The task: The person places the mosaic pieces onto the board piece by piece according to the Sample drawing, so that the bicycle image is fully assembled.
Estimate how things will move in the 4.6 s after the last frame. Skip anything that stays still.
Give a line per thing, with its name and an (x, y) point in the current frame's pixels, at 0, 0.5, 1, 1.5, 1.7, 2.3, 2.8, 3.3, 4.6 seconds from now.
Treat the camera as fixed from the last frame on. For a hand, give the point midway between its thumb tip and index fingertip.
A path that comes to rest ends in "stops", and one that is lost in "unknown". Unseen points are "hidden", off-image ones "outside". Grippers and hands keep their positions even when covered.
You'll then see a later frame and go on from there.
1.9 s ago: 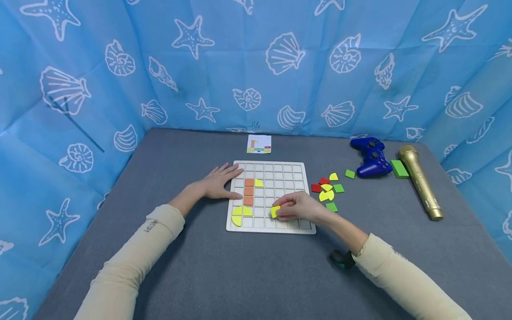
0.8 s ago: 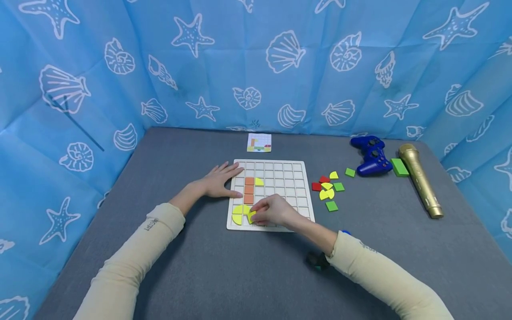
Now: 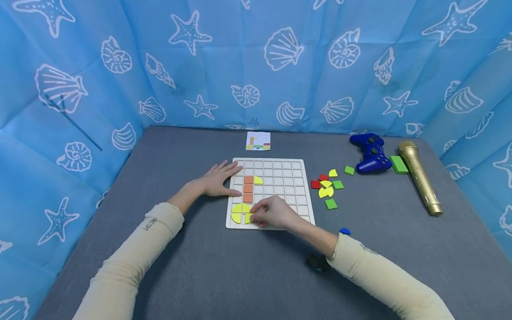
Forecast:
right hand: (255, 218) (252, 217) (257, 212) (292, 194) (307, 187) (333, 180) (333, 185) (334, 195) (333, 203)

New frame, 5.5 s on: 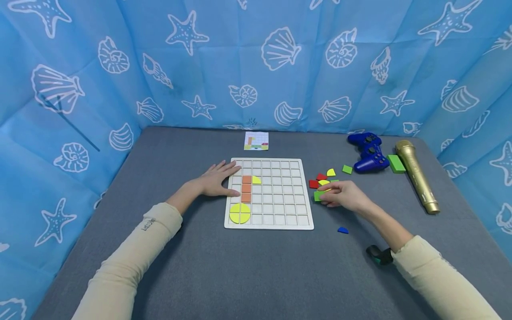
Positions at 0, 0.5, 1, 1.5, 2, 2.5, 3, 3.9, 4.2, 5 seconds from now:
green square piece: (319, 196) (299, 198) (276, 203) (262, 206) (258, 208) stops
right hand: (325, 194) (304, 197) (281, 202) (267, 205) (263, 207) (262, 207) (265, 200) (299, 182) (317, 171) (343, 162)

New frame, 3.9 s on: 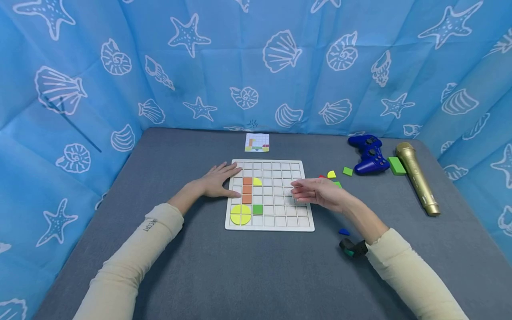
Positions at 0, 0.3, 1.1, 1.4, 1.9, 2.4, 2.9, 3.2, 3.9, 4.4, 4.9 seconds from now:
green square piece: (338, 184) (338, 184) (338, 184) (338, 184) (338, 184) (336, 188) (337, 189) (339, 189) (341, 185) (325, 186) (303, 194)
right hand: (300, 183) (317, 172) (344, 164) (342, 166) (339, 176) (340, 185) (339, 188) (340, 187) (346, 182) (331, 184) (310, 192)

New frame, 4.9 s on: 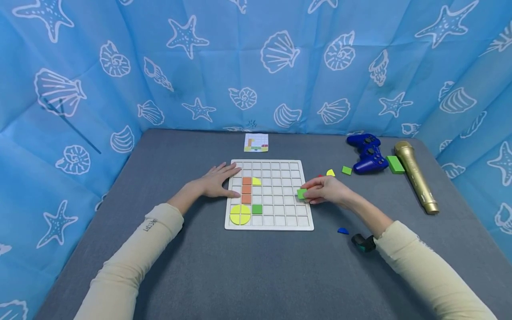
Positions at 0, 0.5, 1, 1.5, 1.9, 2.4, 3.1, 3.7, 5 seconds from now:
green square piece: (302, 194) (285, 201) (277, 206) (270, 208) stops
right hand: (309, 192) (292, 198) (282, 204) (275, 207) (275, 208) (276, 205) (284, 195) (345, 168) (350, 165)

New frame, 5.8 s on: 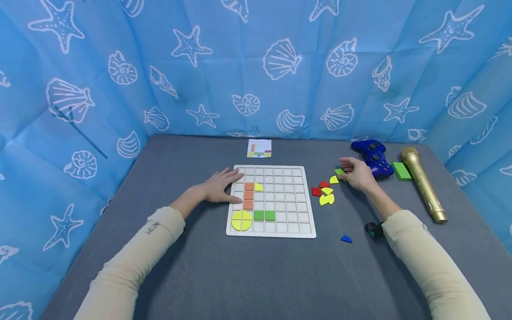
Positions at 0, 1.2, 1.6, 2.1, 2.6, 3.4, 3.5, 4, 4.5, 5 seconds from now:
green square piece: (340, 172) (340, 170) (335, 171) (322, 179) (309, 191) (290, 210) (288, 211) (282, 214) stops
right hand: (344, 168) (343, 170) (340, 169) (329, 177) (315, 190) (297, 209) (294, 210) (287, 213) (288, 212) (295, 206)

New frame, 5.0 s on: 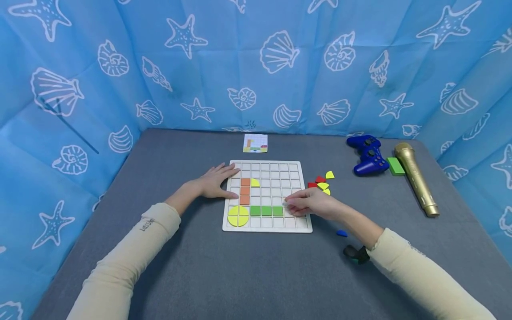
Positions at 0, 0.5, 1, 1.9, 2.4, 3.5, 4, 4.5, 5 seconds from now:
blue semicircle piece: (342, 233) (342, 233) (342, 233) (340, 229) (342, 228) (323, 214) (305, 218) (286, 219) (272, 219)
right hand: (292, 202) (308, 205) (329, 215) (340, 226) (341, 225) (326, 215) (311, 216) (292, 219) (278, 222)

